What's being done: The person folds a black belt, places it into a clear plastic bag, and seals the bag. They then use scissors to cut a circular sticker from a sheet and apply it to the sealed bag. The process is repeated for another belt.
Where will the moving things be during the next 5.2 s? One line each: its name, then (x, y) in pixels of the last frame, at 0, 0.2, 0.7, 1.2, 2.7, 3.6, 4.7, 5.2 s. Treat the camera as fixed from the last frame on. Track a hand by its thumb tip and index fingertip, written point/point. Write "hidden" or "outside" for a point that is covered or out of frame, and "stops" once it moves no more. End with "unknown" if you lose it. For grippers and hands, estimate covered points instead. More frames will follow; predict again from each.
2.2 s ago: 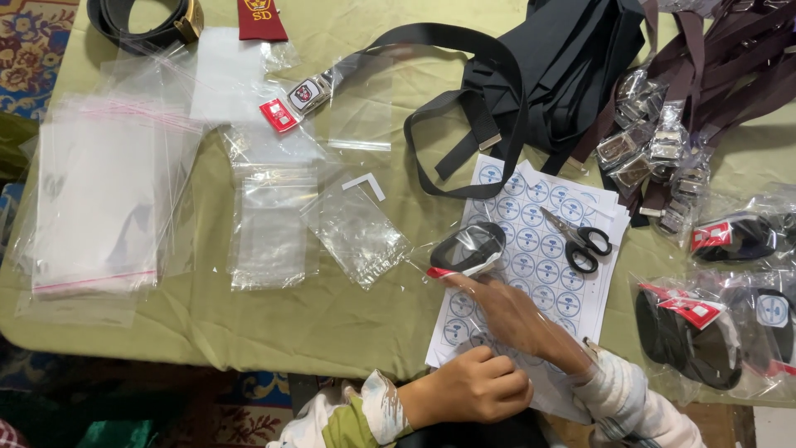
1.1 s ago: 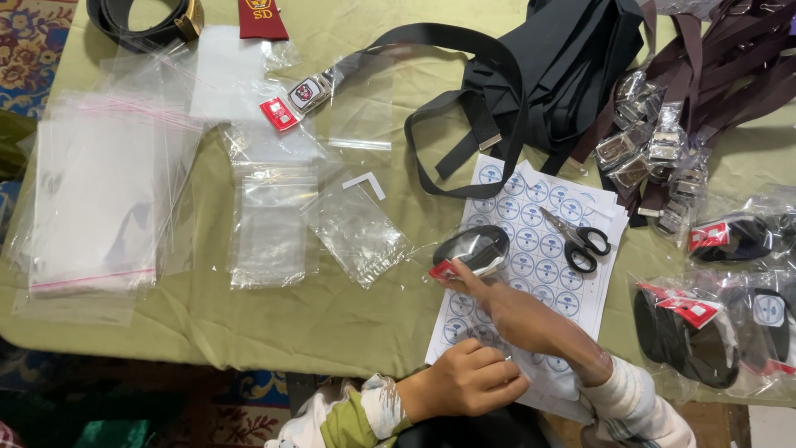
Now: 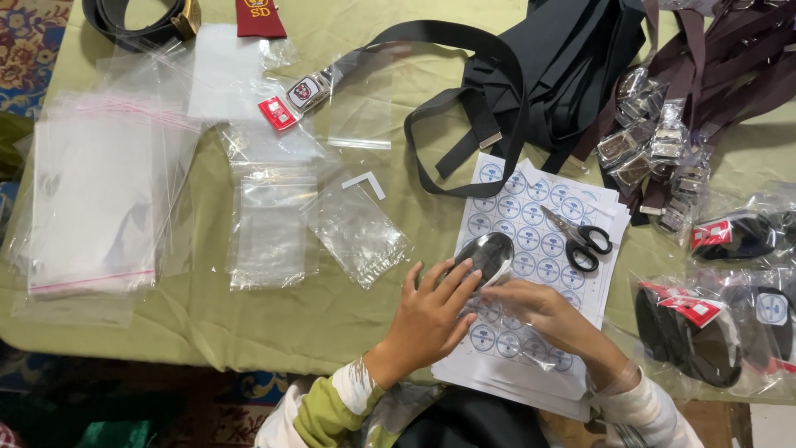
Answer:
rolled black belt in clear plastic bag: (483, 263) (484, 267) (489, 251) (479, 244) (489, 242) (489, 252) (467, 168) (454, 198)
black-handled scissors: (578, 239) (578, 239) (578, 239) (578, 239) (578, 239) (578, 239) (595, 224) (583, 199)
unrolled black belt with silver buckle and red tag: (454, 96) (454, 96) (454, 96) (454, 96) (454, 96) (448, 105) (410, 97) (410, 97)
left hand: (477, 313)/(479, 275) (469, 304)/(467, 263) (459, 323)/(524, 252) (466, 292)/(485, 209) (470, 301)/(499, 201) (482, 210)/(477, 209) (490, 200)/(501, 171) (532, 294)/(553, 278)
right hand: (504, 309)/(478, 292) (525, 309)/(501, 284) (519, 296)/(501, 258) (561, 280)/(527, 269) (634, 259)/(630, 266) (546, 244)/(549, 241) (583, 238)/(599, 211) (578, 217)/(589, 183)

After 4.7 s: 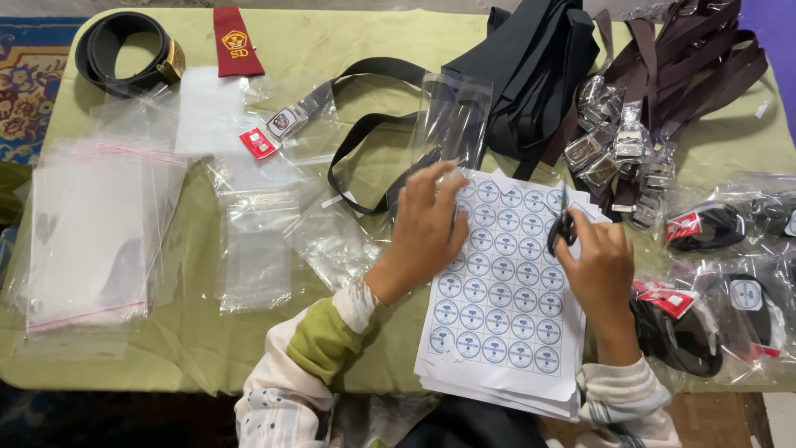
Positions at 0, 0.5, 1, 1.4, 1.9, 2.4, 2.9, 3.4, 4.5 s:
rolled black belt in clear plastic bag: (440, 180) (431, 210) stops
black-handled scissors: (562, 224) (553, 202) (526, 191) (524, 215) (533, 204) (535, 210) (567, 214) (542, 238) (542, 238)
small paper piece with round blue sticker: hidden hidden (505, 219) (505, 215) (504, 251) (512, 217) (500, 218) stops
left hand: (461, 209)/(467, 180) (513, 297)/(531, 279) (490, 211)/(500, 202) (520, 217)/(510, 195) (502, 209)/(511, 195) (512, 216)/(510, 219) (511, 212)/(515, 219) (502, 208)/(509, 227) (511, 213)/(519, 223)
right hand: (560, 239)/(572, 212) (556, 220)/(563, 187) (523, 211)/(529, 177) (506, 234)/(518, 201) (524, 210)/(528, 195) (513, 229)/(532, 197) (574, 238)/(551, 225) (530, 266)/(532, 259) (534, 260)/(531, 258)

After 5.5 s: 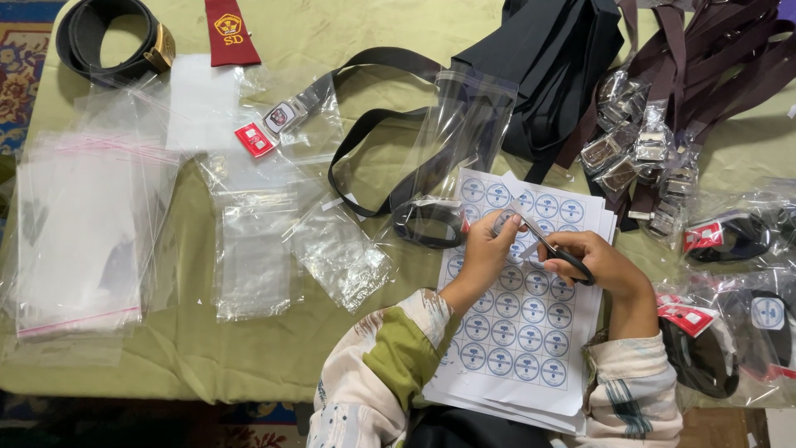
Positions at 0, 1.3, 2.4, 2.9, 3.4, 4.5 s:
left hand: (517, 214)/(527, 227) (514, 218)/(524, 235) (528, 223)/(527, 250) (526, 221)/(528, 247) (528, 220)/(521, 245) (523, 223)/(520, 243)
right hand: (541, 266)/(534, 260) (534, 272)/(533, 262) (524, 268)/(518, 265) (523, 265)/(517, 262) (522, 266)/(517, 263) (520, 261)/(528, 268)

